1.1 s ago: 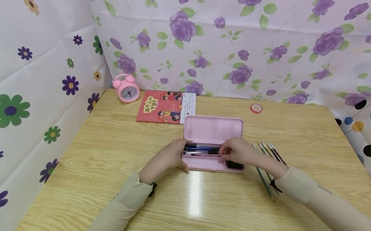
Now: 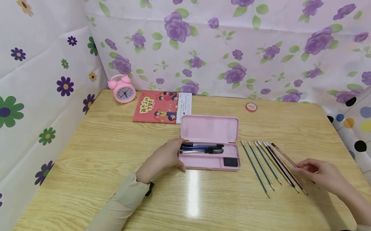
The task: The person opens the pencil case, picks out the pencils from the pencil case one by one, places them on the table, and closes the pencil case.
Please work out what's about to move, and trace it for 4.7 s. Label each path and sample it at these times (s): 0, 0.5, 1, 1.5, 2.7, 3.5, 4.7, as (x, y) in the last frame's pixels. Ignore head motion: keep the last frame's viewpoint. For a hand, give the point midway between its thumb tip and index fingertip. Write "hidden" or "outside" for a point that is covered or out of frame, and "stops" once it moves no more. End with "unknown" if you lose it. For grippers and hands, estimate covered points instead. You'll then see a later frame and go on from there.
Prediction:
right hand: (289, 167) (290, 170) (287, 167) (277, 146) (237, 127) (237, 146) (232, 161)

